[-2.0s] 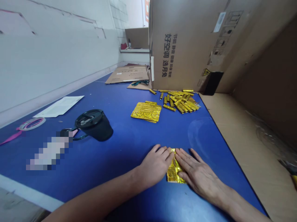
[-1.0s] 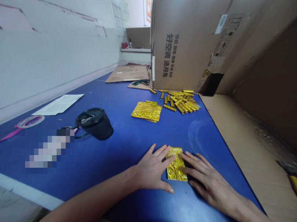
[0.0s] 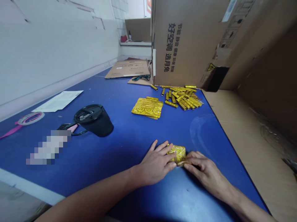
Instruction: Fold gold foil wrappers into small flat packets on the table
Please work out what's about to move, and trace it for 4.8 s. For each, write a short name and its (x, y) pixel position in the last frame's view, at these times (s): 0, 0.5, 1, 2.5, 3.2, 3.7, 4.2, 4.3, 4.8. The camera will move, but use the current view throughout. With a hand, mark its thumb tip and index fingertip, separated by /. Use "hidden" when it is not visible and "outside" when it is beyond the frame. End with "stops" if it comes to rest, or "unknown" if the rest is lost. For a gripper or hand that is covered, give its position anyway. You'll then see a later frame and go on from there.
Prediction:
gold foil wrapper: (177, 156) (177, 157) (178, 157) (181, 168) (175, 170) (172, 173) (174, 167) (174, 168) (174, 164)
left hand: (175, 164)/(178, 157) (170, 161)/(178, 153) (177, 169)/(177, 151) (171, 153)/(170, 155) (168, 148)/(166, 154) (170, 154)/(169, 158) (169, 151)/(167, 152) stops
right hand: (185, 163)/(183, 170) (185, 160)/(188, 167) (186, 158)/(189, 162) (179, 146)/(181, 156) (176, 151)/(182, 158) (176, 154)/(180, 164) (179, 149)/(184, 160) stops

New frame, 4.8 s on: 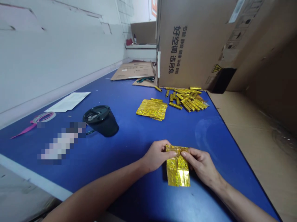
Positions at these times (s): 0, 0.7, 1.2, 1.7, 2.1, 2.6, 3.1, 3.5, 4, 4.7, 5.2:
gold foil wrapper: (178, 166) (177, 166) (173, 164) (170, 164) (174, 163) (178, 162) (180, 162) (180, 158) (181, 156) (180, 157) (184, 161)
left hand: (175, 152)/(171, 152) (174, 152)/(173, 149) (169, 149)/(173, 144) (169, 148)/(172, 142) (169, 157)/(174, 151) (172, 160)/(177, 152) (175, 184)/(181, 157) (176, 184)/(181, 157) (175, 159)/(181, 155) (175, 165)/(182, 158) (180, 183)/(185, 166)
right hand: (182, 152)/(189, 164) (183, 150)/(189, 162) (183, 152)/(185, 156) (182, 158)/(174, 154) (182, 174)/(178, 151) (187, 175)/(182, 149) (197, 176)/(184, 159) (192, 169)/(185, 169) (189, 159)/(193, 169) (190, 158)/(184, 150) (192, 159)/(180, 150)

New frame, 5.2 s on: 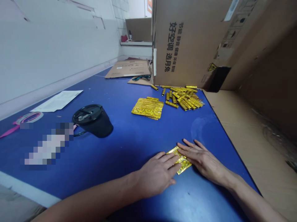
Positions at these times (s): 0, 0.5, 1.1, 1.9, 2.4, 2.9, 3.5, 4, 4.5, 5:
gold foil wrapper: (180, 161) (180, 159) (177, 164) (177, 163) (181, 151) (178, 159) (178, 155) (178, 154) (179, 155) (180, 152)
left hand: (176, 183)/(182, 165) (173, 187)/(180, 166) (176, 188)/(179, 164) (184, 212)/(181, 168) (185, 215)/(180, 169) (185, 216)/(182, 169) (185, 210)/(182, 169) (186, 204)/(183, 168) (176, 181)/(180, 167) (178, 168)/(178, 164)
right hand: (188, 158)/(176, 149) (187, 158)/(180, 146) (177, 184)/(174, 152) (185, 192)/(175, 153) (178, 180)/(172, 148) (179, 175)/(171, 145) (182, 180)/(174, 148) (189, 168)/(180, 161) (189, 172)/(178, 162) (191, 166)/(183, 166)

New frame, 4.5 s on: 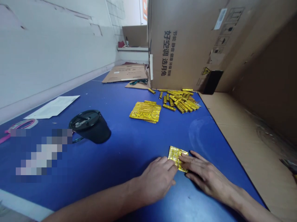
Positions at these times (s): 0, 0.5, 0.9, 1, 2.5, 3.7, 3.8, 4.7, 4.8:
gold foil wrapper: (178, 158) (179, 155) (181, 156) (180, 156) (181, 157) (180, 155) (181, 154) (181, 164) (181, 163)
left hand: (176, 185)/(179, 170) (178, 171)/(177, 168) (175, 164)/(175, 167) (175, 165)/(176, 167) (175, 170)/(175, 167) (177, 168)/(178, 166) (177, 166)/(178, 166) (175, 159)/(177, 159) (176, 159)/(177, 158)
right hand: (189, 174)/(178, 165) (191, 169)/(183, 169) (189, 170)/(181, 169) (189, 169)/(180, 167) (189, 169)/(185, 171) (189, 169)/(179, 165) (189, 169)/(179, 164) (188, 162)/(185, 165) (188, 162)/(186, 165)

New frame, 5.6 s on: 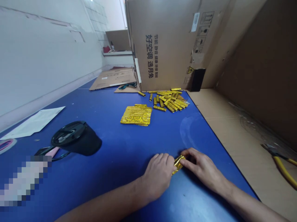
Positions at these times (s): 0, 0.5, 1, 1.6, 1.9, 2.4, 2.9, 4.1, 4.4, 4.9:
gold foil wrapper: (178, 165) (183, 173) (184, 182) (184, 172) (184, 170) (183, 170) (182, 175) (182, 166) (183, 167) (182, 162)
left hand: (172, 165)/(171, 168) (182, 176)/(179, 170) (180, 178)/(179, 182) (177, 173)/(177, 173) (177, 173)/(180, 175) (177, 174)/(180, 178) (182, 179)/(180, 177) (179, 176)/(181, 180) (178, 183)/(182, 186) (175, 163)/(181, 170)
right hand: (181, 160)/(181, 159) (187, 164)/(187, 169) (186, 170)/(187, 174) (187, 162)/(188, 167) (187, 158)/(188, 164) (185, 158)/(185, 165) (181, 161)/(184, 169) (187, 155)/(186, 161) (186, 155)/(186, 162) (189, 156)/(187, 161)

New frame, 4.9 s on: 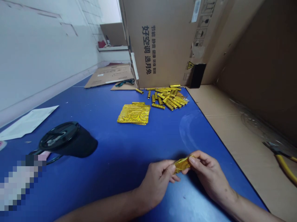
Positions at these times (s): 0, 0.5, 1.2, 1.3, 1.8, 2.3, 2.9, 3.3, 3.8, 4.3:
gold foil wrapper: (182, 165) (181, 171) (181, 176) (181, 176) (182, 173) (175, 164) (177, 163) (176, 162) (176, 163) (172, 149)
left hand: (175, 165)/(181, 172) (177, 167)/(179, 177) (171, 179)/(175, 185) (171, 181)/(175, 185) (177, 179)/(175, 184) (169, 165)/(172, 162) (170, 166)/(173, 164) (171, 169)/(174, 166) (179, 197)/(175, 164) (180, 188)/(173, 151)
right hand: (189, 158)/(188, 163) (187, 164)/(184, 170) (182, 164)/(183, 173) (182, 163)/(183, 173) (183, 164)/(182, 172) (186, 168)/(177, 165) (186, 169)/(176, 166) (187, 177)/(176, 167) (188, 197)/(180, 168) (174, 180)/(170, 152)

